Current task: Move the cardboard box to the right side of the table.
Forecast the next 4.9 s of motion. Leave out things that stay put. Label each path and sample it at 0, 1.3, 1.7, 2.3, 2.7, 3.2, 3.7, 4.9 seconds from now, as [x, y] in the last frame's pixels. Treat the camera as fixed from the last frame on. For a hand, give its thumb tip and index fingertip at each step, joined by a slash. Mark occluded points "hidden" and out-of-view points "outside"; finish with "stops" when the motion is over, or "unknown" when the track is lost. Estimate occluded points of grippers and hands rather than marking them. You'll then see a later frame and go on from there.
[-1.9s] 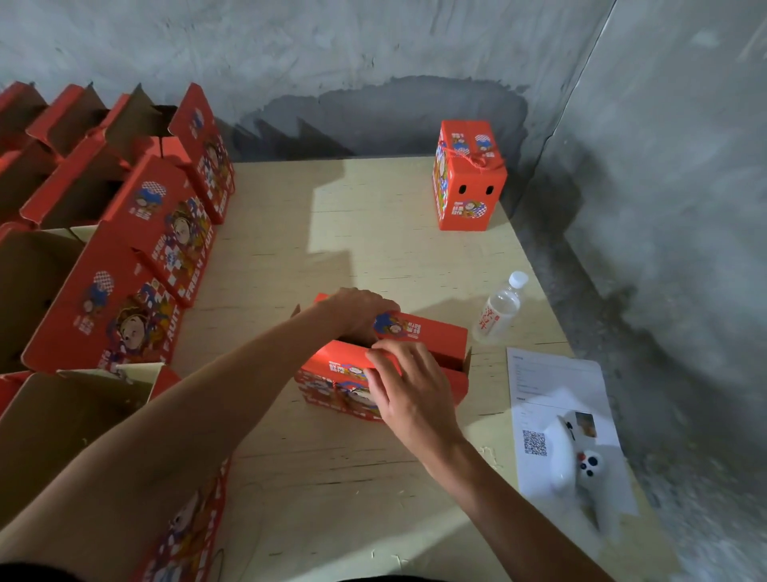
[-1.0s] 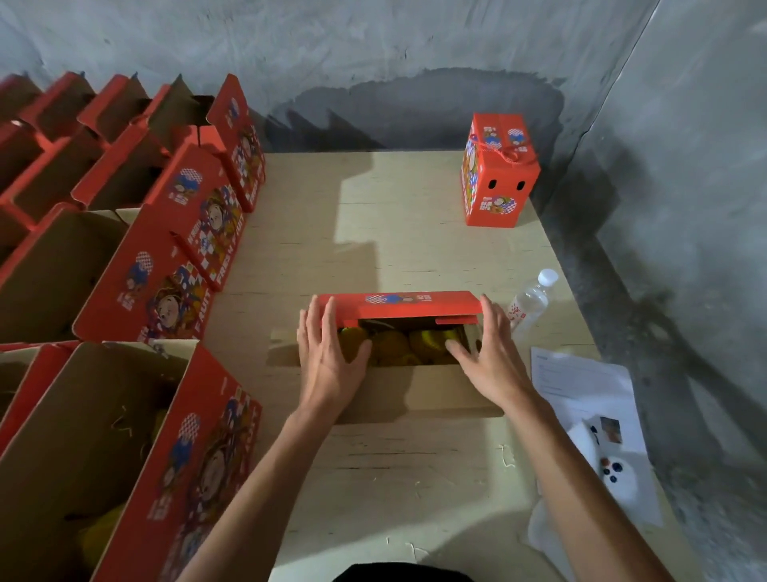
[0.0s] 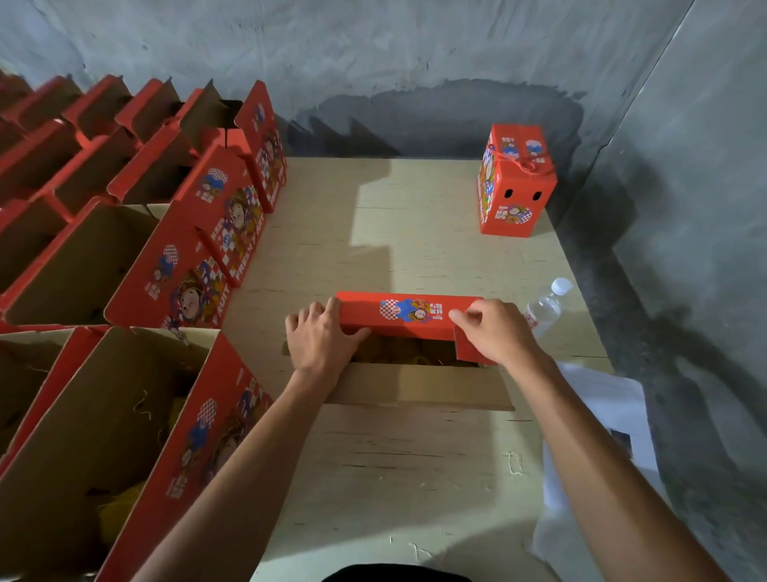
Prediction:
left hand: [371, 328]/[333, 301] [332, 351]/[365, 334] [314, 362]/[346, 339] [395, 368]/[376, 313] [392, 369]/[384, 315] [391, 368]/[381, 327] [383, 316]/[376, 327] [372, 316]/[350, 317]
right hand: [456, 310]/[470, 323] [478, 394]/[464, 339] [469, 323]/[476, 338] [433, 324]/[442, 322] [435, 314]/[446, 327] [432, 323]/[436, 326] [418, 333]/[433, 323] [408, 326]/[409, 330]

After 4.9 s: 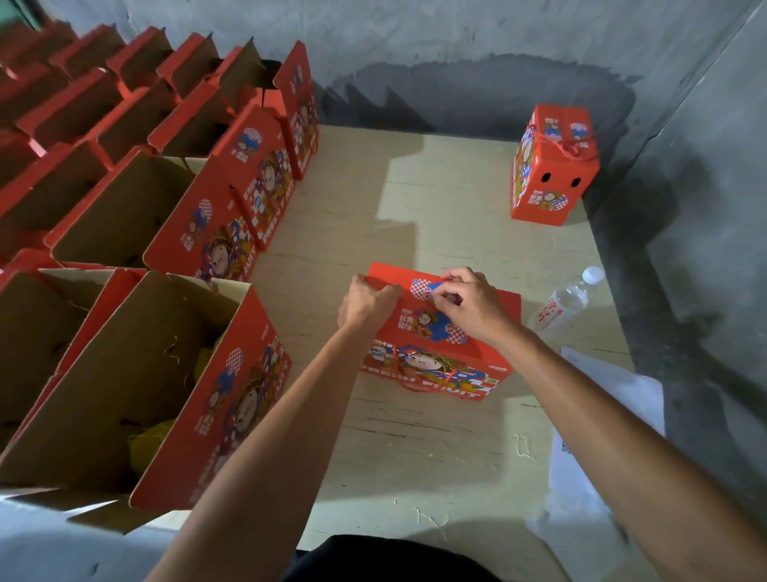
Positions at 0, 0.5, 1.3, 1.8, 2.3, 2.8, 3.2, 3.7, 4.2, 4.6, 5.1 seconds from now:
red cartoon-printed cardboard fruit box: [437, 332] [436, 334] [434, 332] [433, 333] [429, 329] [438, 332] [441, 334] [448, 331] [435, 314] [442, 304] [430, 309]
left hand: [398, 287]/[376, 286] [385, 289]/[380, 284] [379, 275]/[375, 291] [371, 282]/[373, 292] [372, 270]/[376, 260] [377, 300]/[383, 279] [398, 308]/[406, 287] [418, 313]/[408, 268] [422, 333]/[380, 285] [411, 329]/[407, 292] [362, 243]/[354, 245]
right hand: [433, 301]/[433, 304] [413, 300]/[413, 302] [378, 289]/[382, 295] [373, 290]/[385, 299] [422, 326]/[457, 302] [448, 368]/[456, 349] [495, 332]/[510, 325] [486, 316]/[498, 283] [437, 306]/[441, 299] [418, 298]/[438, 304] [427, 295]/[434, 287]

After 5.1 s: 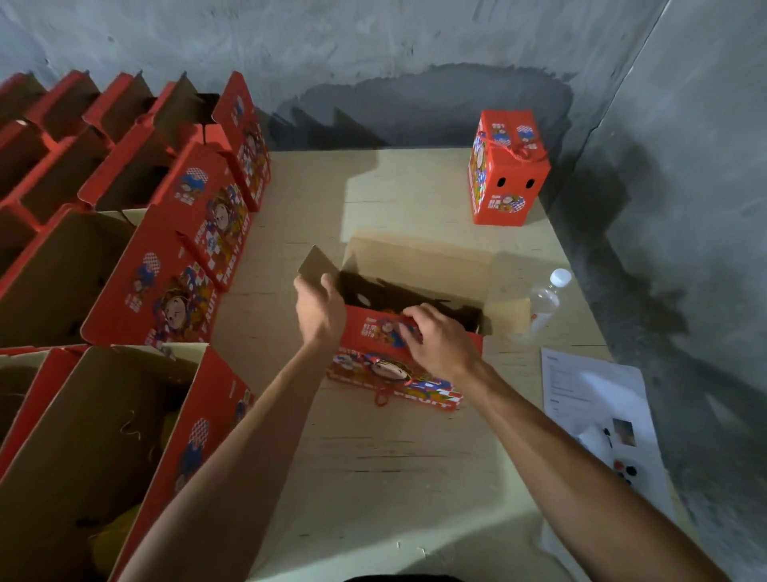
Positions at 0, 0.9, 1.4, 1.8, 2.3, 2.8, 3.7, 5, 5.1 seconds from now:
red cartoon-printed cardboard fruit box: [405, 336] [395, 339] [395, 338] [396, 350] [400, 348] [396, 348] [394, 348] [365, 360] [364, 359]
left hand: [324, 278]/[317, 280] [372, 324]/[371, 330] [378, 318]/[366, 316] [378, 324]/[353, 308] [355, 326]/[348, 302] [348, 322]/[354, 310] [392, 324]/[395, 318] [337, 323]/[339, 337] [336, 339]/[335, 357]
right hand: [400, 323]/[406, 313] [456, 284]/[448, 308] [434, 306]/[475, 265] [447, 320]/[454, 299] [441, 326]/[448, 300] [444, 326]/[449, 310] [447, 332]/[455, 329] [389, 339]/[397, 361] [384, 340]/[387, 348]

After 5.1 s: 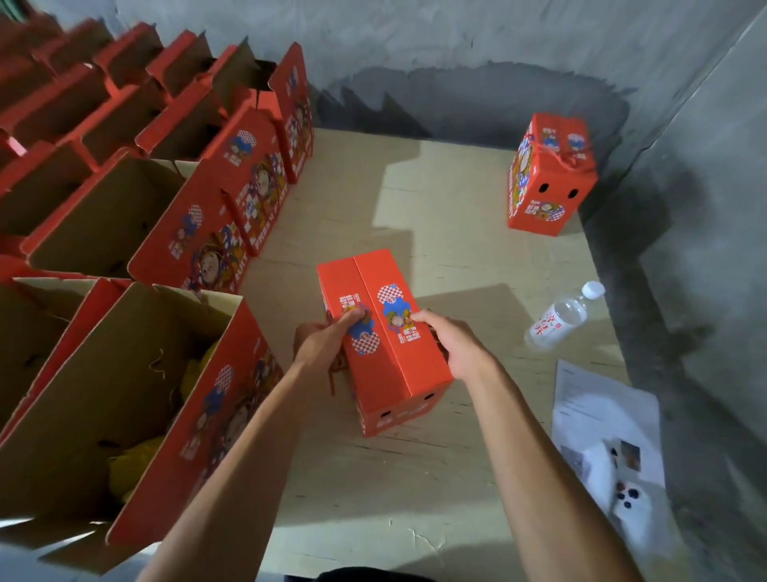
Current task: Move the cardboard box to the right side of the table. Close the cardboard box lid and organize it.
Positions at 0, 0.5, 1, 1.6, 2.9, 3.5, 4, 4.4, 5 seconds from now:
red cartoon-printed cardboard fruit box: [385, 338] [378, 348] [390, 319] [483, 180] [499, 164] stops
red cartoon-printed cardboard fruit box: [156, 414] [156, 414] [162, 411] [372, 282] [406, 274] [412, 308] [410, 337] [405, 340] [409, 351]
left hand: [363, 313]/[358, 332] [332, 246]/[328, 267] [248, 323]/[247, 322] [440, 255]/[436, 260] [362, 206]/[336, 163] [336, 274]/[331, 272] [360, 273]/[344, 262] [382, 294]/[362, 289] [386, 348]/[360, 310]
right hand: [408, 322]/[409, 331] [340, 281]/[344, 305] [395, 205]/[399, 229] [502, 94]/[499, 98] [471, 236]/[474, 229] [504, 299]/[507, 302] [487, 286]/[503, 310] [466, 281]/[471, 315] [483, 317]/[478, 306]

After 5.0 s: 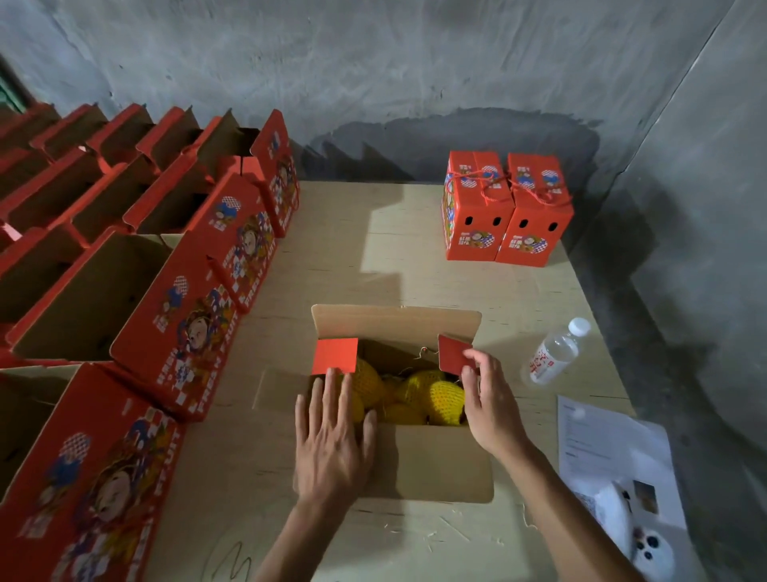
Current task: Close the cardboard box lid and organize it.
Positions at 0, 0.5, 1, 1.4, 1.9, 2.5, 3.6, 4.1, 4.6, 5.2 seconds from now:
left hand: [372, 411]/[344, 371] [332, 365]/[317, 342] [371, 391]/[341, 363] [377, 392]/[353, 329] [372, 376]/[358, 329] [374, 375]/[370, 328] [331, 404]/[346, 393] [351, 410]/[334, 386] [357, 391]/[338, 369] [309, 416]/[323, 383]
right hand: [468, 368]/[464, 356] [452, 363]/[480, 321] [440, 387]/[461, 345] [429, 391]/[441, 341] [429, 380]/[445, 346] [457, 375]/[458, 373] [453, 385]/[448, 369] [459, 412]/[454, 393] [460, 411]/[452, 392] [451, 423]/[451, 389]

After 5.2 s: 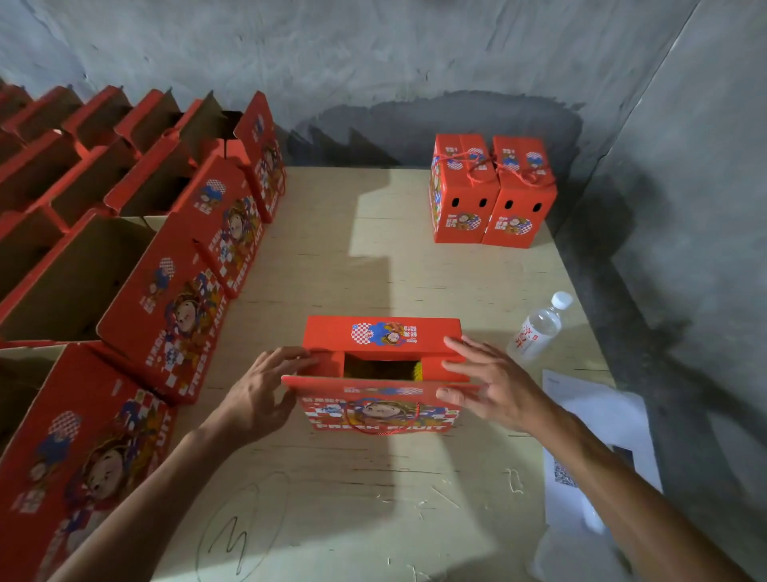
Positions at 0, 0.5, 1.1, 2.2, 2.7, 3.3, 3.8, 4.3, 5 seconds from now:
red cartoon-printed cardboard fruit box: [382, 374] [387, 375] [385, 373] [387, 373] [384, 374] [384, 371] [389, 375] [385, 376] [408, 397]
left hand: [301, 391]/[314, 359] [353, 350]/[341, 324] [355, 349]/[348, 354] [364, 341]/[358, 319] [374, 340]/[371, 316] [375, 340]/[370, 319] [378, 340]/[370, 319] [386, 346]/[378, 316] [405, 390]/[375, 357]
right hand: [440, 391]/[440, 361] [424, 349]/[440, 327] [413, 348]/[428, 349] [397, 332]/[407, 327] [388, 313]/[408, 335] [454, 312]/[455, 325] [436, 330]/[445, 356] [421, 328]/[437, 328] [443, 360]/[443, 400]

